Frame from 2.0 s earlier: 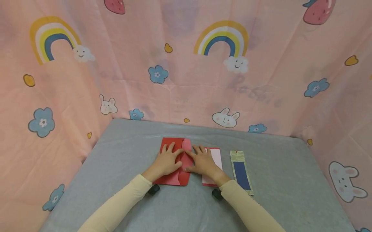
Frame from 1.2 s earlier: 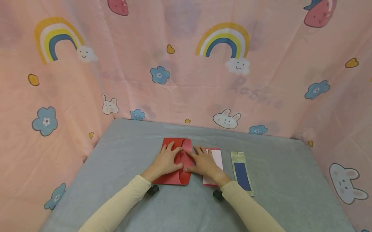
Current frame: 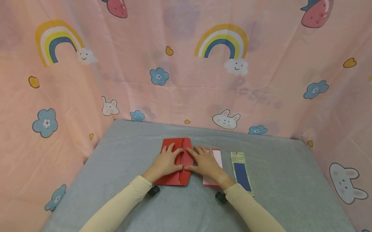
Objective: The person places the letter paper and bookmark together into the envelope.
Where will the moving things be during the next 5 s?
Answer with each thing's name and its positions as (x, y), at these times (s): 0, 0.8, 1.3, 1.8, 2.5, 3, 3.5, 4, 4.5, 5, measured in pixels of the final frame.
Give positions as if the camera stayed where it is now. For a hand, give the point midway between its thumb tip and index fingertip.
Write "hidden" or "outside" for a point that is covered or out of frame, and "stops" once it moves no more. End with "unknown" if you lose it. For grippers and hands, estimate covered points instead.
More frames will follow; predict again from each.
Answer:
right hand: (191, 157) (203, 156) (212, 158) (219, 158) (220, 161) stops

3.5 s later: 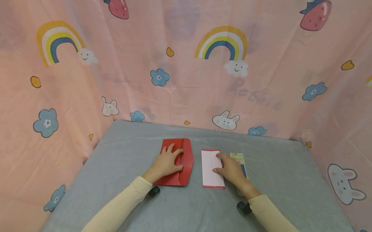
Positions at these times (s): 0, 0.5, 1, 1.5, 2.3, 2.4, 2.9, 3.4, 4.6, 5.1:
white letter paper with red border: (212, 169) (213, 169) (213, 169) (212, 169) (210, 164) (209, 162) (203, 161) (199, 160) (194, 160) (194, 160)
right hand: (220, 161) (220, 161) (221, 162) (222, 163) (220, 157) (219, 157) (212, 154) (209, 154) (204, 154) (203, 153)

